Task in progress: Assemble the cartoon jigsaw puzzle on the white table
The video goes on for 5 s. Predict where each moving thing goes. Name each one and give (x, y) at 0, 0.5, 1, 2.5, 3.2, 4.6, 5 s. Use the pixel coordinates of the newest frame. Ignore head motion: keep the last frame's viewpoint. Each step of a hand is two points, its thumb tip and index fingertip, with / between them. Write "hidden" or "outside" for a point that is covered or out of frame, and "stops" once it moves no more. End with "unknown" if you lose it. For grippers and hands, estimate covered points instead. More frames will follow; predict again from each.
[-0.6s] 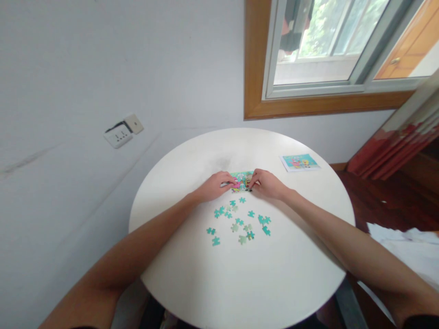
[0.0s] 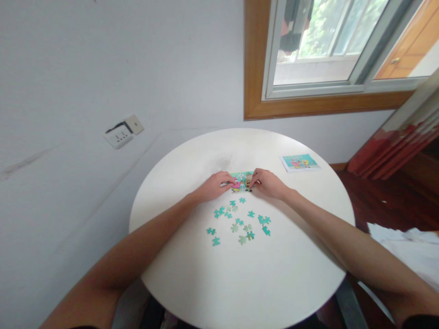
right hand: (257, 184)/(249, 188) (256, 184)/(248, 189) (249, 187)/(240, 189) (253, 180)/(248, 181) (254, 180)/(249, 181) (259, 206)/(262, 207) (255, 235)/(249, 240)

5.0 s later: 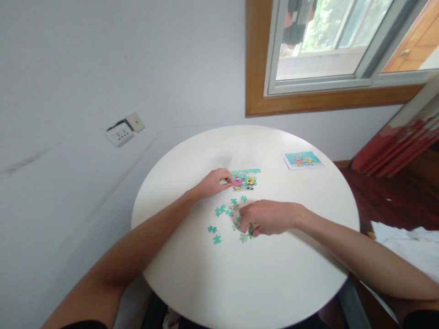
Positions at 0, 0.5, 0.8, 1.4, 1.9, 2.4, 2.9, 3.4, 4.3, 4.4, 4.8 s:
teal and green jigsaw piece: (252, 234) (252, 234) (250, 234) (244, 228) (243, 232) (257, 180) (257, 177) (257, 179) stops
left hand: (233, 184)/(234, 185) (233, 184)/(233, 185) (233, 184)/(233, 185) (233, 184)/(233, 185) (233, 184)/(234, 185) (234, 184)/(234, 185) (235, 184)/(235, 186) (236, 185)/(236, 186) (236, 184)/(236, 185) (236, 183)/(235, 185) (218, 215)/(213, 208)
right hand: (256, 233)/(250, 238) (256, 235)/(253, 240) (254, 235)/(251, 238) (246, 234)/(242, 233) (248, 234)/(243, 238) (255, 177)/(255, 179) (260, 180)/(260, 181) (260, 181)/(259, 182) (259, 180)/(259, 182) (259, 179)/(257, 181) (251, 179)/(250, 182)

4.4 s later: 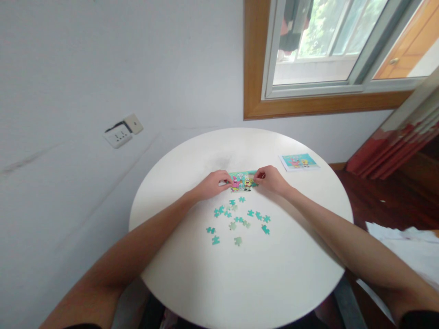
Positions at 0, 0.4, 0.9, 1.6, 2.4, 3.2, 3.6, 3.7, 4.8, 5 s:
teal jigsaw piece: (217, 213) (217, 213) (215, 197) (235, 181) (257, 174) (255, 177) stops
left hand: (235, 185)/(234, 187) (217, 216)/(211, 209) (212, 202)/(215, 197) (236, 188)/(235, 186) (239, 188)/(245, 186) (241, 192)/(248, 190) (240, 193)/(248, 190) (240, 193)/(248, 189) (232, 190)/(235, 181) (233, 190)/(235, 182)
right hand: (257, 180)/(255, 182) (249, 180)/(248, 184) (254, 177)/(253, 180) (244, 182)/(243, 183) (256, 175)/(257, 175) (255, 178)/(253, 179) (258, 176)/(256, 178) (257, 178)/(255, 181) (261, 184)/(260, 185) (261, 183)/(260, 185)

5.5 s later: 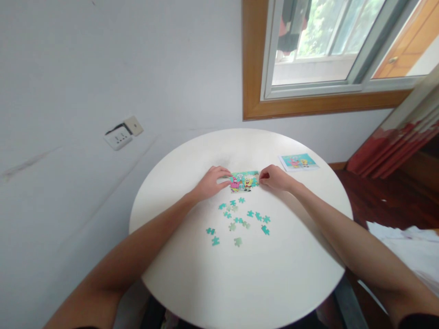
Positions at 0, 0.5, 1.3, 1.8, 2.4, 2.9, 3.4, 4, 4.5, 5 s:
pale green jigsaw piece: (233, 227) (233, 227) (233, 227) (233, 227) (231, 228) (231, 229) (231, 230) (253, 186) stops
left hand: (231, 182)/(233, 178) (229, 180)/(229, 182) (230, 182)/(231, 183) (231, 183)/(231, 184) (232, 182)/(232, 183) (231, 182)/(232, 184) (231, 182)/(232, 184) (233, 184)/(234, 185) stops
right hand: (263, 181)/(261, 183) (259, 175)/(256, 177) (240, 199)/(237, 199) (235, 231)/(234, 232) (235, 229)/(229, 231) (237, 227)/(227, 230) (237, 231)/(229, 237) (256, 185)/(253, 188) (253, 188)/(252, 189) (257, 184)/(255, 184)

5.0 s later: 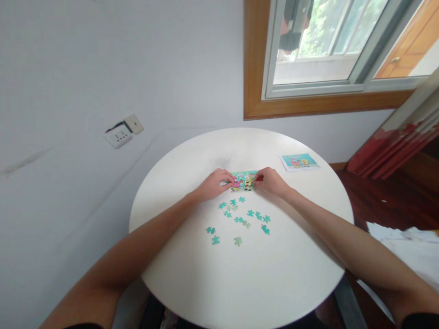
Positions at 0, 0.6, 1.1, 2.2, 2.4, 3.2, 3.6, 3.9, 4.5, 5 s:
pale green jigsaw piece: (235, 207) (235, 207) (235, 207) (235, 207) (238, 210) (233, 192) (228, 184) (229, 187) stops
left hand: (235, 184)/(235, 186) (229, 182)/(230, 184) (232, 194)/(234, 194) (236, 212)/(241, 212) (236, 212)/(239, 212) (234, 195)/(236, 194) (229, 186)/(231, 183) (231, 188)/(233, 187) stops
right hand: (257, 183)/(256, 183) (254, 175)/(256, 180) stops

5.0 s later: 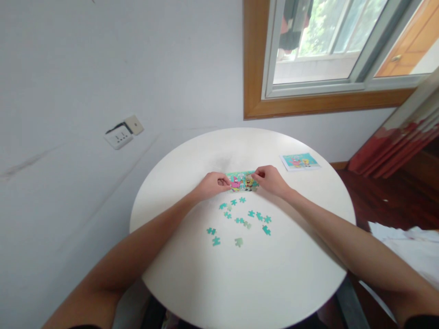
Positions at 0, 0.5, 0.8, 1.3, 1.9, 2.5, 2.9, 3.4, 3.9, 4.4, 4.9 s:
left hand: (231, 187)/(230, 187) (231, 183)/(229, 185) (227, 178)/(228, 177) (227, 177)/(228, 178) (227, 178)/(227, 179) (230, 187)/(231, 188) (228, 205)/(228, 205) (225, 206)/(225, 207) (208, 226)/(206, 222) (208, 236)/(208, 228) (224, 202)/(221, 205)
right hand: (254, 176)/(255, 181) (255, 174)/(256, 180) (260, 170)/(258, 173) (265, 171)/(258, 171) stops

